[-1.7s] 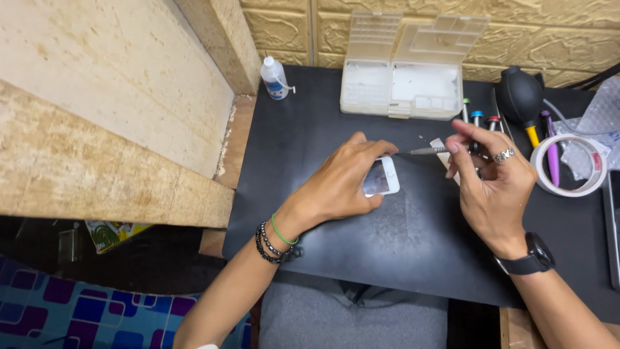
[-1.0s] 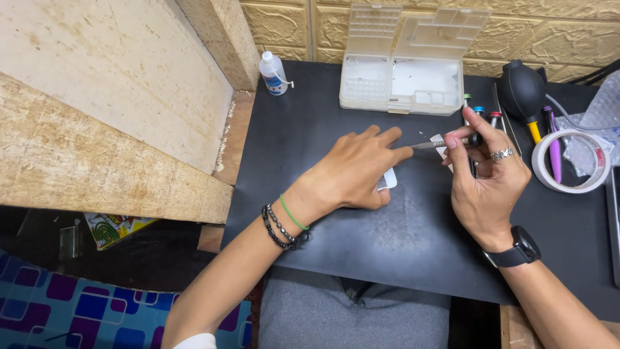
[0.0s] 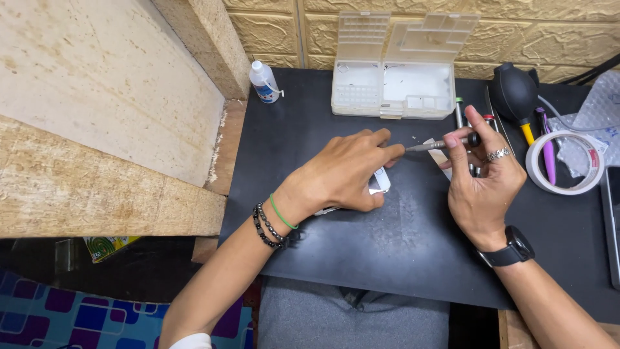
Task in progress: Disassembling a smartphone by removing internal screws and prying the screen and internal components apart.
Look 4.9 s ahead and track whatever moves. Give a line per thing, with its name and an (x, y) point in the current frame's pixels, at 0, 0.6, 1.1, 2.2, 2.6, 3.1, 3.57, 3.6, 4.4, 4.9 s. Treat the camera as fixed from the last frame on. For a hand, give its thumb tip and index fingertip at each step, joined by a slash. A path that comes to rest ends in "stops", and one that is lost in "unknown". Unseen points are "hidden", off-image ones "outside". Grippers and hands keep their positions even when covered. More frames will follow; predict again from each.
white smartphone: (373, 186) (367, 188) (367, 187) (359, 191) (357, 199) (354, 194) (345, 194) (345, 194) (346, 197) (348, 190)
silver screwdriver with black cap: (441, 144) (440, 148) (443, 150) (444, 165) (436, 169) (425, 164) (427, 176) (423, 172) (419, 160) (410, 207)
left hand: (378, 195)/(385, 167) (366, 198)/(385, 168) (364, 203)/(382, 170) (360, 217)/(382, 187) (353, 224)/(378, 197) (349, 219)/(375, 191) (338, 222)/(371, 193) (337, 222)/(371, 194) (339, 223)/(368, 199) (337, 213)/(368, 190)
right hand: (453, 136)/(471, 109) (455, 137)/(474, 111) (454, 137)/(478, 112) (461, 145)/(493, 141) (447, 149)/(477, 141) (428, 166)/(409, 153) (422, 175)/(398, 171) (418, 177)/(394, 173) (431, 151)/(442, 121) (389, 209)/(380, 195)

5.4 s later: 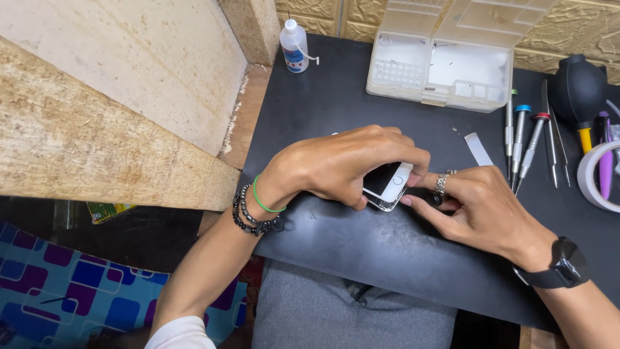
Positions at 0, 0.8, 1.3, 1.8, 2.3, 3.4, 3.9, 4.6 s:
white smartphone: (378, 180) (376, 179) (379, 179) (381, 174) (381, 174) (381, 172) (382, 171) (387, 169)
silver screwdriver with black cap: (438, 199) (442, 189) (484, 155) (474, 169) (472, 173) (476, 177) (479, 175) (471, 193)
left hand: (359, 197)/(401, 187) (356, 199)/(403, 183) (365, 196)/(406, 180) (371, 200)/(407, 175) (371, 198)/(407, 173) (371, 198)/(407, 173) (375, 198)/(409, 173) (380, 198)/(417, 167)
right hand: (409, 204)/(404, 184) (422, 197)/(414, 180) (505, 146)/(523, 127) (495, 154)/(522, 150) (487, 158)/(513, 158) (492, 161)/(526, 167) (490, 158)/(531, 165) (470, 188)/(510, 186)

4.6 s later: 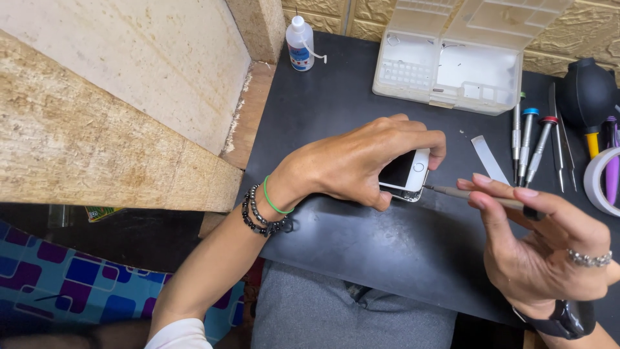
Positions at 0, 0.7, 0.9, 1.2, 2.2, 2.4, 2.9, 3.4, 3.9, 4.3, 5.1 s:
white smartphone: (394, 173) (396, 171) (397, 170) (397, 168) (400, 172) (399, 172) (399, 170) (404, 180) (401, 181) (396, 184) (375, 195)
silver screwdriver with black cap: (480, 198) (464, 219) (466, 224) (455, 232) (450, 238) (450, 238) (450, 241) (516, 183) (513, 187) (512, 190) (507, 188)
left hand: (386, 202)/(426, 171) (393, 201)/(428, 168) (395, 201)/(431, 167) (396, 198)/(430, 164) (400, 206)/(427, 165) (402, 206)/(428, 165) (401, 205)/(426, 164) (394, 202)/(429, 169) (401, 197)/(432, 172) (392, 197)/(446, 160) (356, 187)/(374, 112)
right hand: (478, 193)/(520, 192) (451, 223)/(492, 237) (448, 228)/(493, 244) (440, 244)/(472, 258) (429, 247)/(456, 258) (426, 246)/(457, 259) (428, 253)/(457, 264) (540, 172)/(574, 187) (532, 175)/(568, 184) (525, 177)/(565, 185) (523, 171)/(561, 180)

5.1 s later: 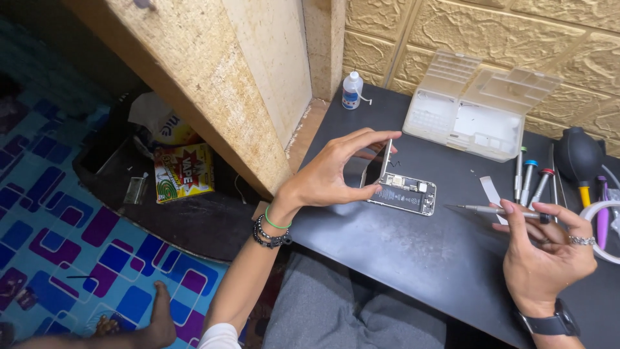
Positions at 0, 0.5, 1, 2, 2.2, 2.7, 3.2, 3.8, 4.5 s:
white smartphone: (395, 191) (400, 187) (396, 185) (394, 200) (388, 201) (378, 191) (378, 194) (379, 196) (388, 193)
silver screwdriver with black cap: (499, 211) (502, 209) (487, 175) (492, 270) (480, 279) (443, 272) (516, 192) (521, 155) (528, 143)
left hand: (383, 187)/(401, 135) (378, 186)/(390, 142) (369, 190)/(377, 145) (367, 182)/(392, 156) (366, 181)/(391, 153) (369, 163)/(383, 141) (372, 165)/(382, 138) (376, 163)/(379, 148) (381, 158)/(379, 156)
right hand: (512, 200)/(539, 208) (521, 197)/(543, 204) (493, 180)/(472, 171) (387, 228)/(432, 216) (377, 228)/(425, 224) (351, 215)/(404, 216) (519, 180)/(512, 151) (532, 129)/(540, 123) (540, 139)/(557, 125)

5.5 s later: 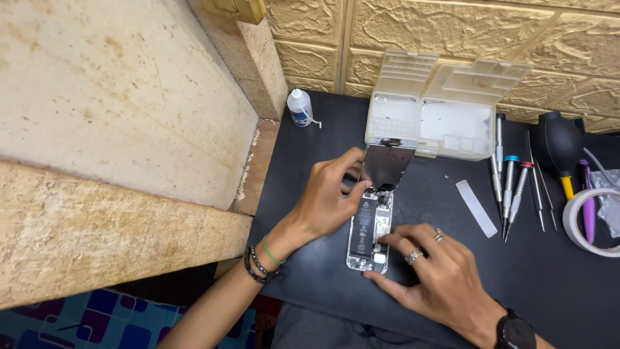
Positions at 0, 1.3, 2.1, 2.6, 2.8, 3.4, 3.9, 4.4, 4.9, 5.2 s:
white smartphone: (372, 218) (387, 213) (382, 209) (381, 206) stops
silver screwdriver with red cap: (516, 198) (516, 198) (454, 161) (481, 144) (472, 155) (451, 176) stops
left hand: (367, 183)/(368, 166) (383, 175)/(387, 159) (389, 173)/(383, 153) (386, 169)/(388, 156) (386, 171)/(389, 158) (385, 172)/(388, 159) (384, 170)/(382, 158) (386, 169)/(382, 156) (385, 168)/(385, 155) (384, 169)/(388, 155)
right hand: (364, 271)/(383, 240) (529, 187)/(533, 161) (459, 153)/(472, 141) (477, 145)/(493, 146) (466, 151)/(499, 136) (445, 178)/(479, 166) (441, 179)/(473, 166) (442, 180)/(476, 168) (443, 180)/(471, 166) (441, 178)/(476, 169)

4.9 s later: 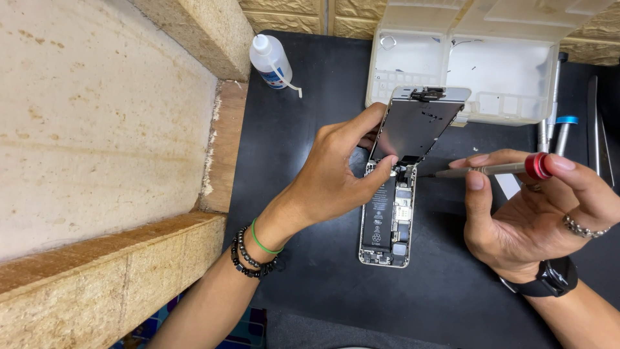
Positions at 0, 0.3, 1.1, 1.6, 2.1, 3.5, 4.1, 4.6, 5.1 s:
silver screwdriver with red cap: (487, 171) (487, 172) (483, 174) (484, 170) (474, 169) (459, 174) (464, 170) (461, 173) (463, 166)
left hand: (393, 154)/(394, 136) (393, 155)/(398, 136) (395, 154)/(396, 139) (394, 154)/(394, 145) (393, 154)/(399, 128) (391, 157)/(399, 124) (396, 155)/(399, 128) (398, 156)/(401, 129) (397, 154)/(399, 134)
right hand: (477, 169)/(528, 155) (476, 166)/(539, 162) (474, 169)/(537, 161) (474, 163)/(546, 170) (455, 166)/(526, 165) (450, 173)/(505, 173) (439, 168)/(508, 167) (443, 179)/(507, 173) (445, 171)/(507, 161)

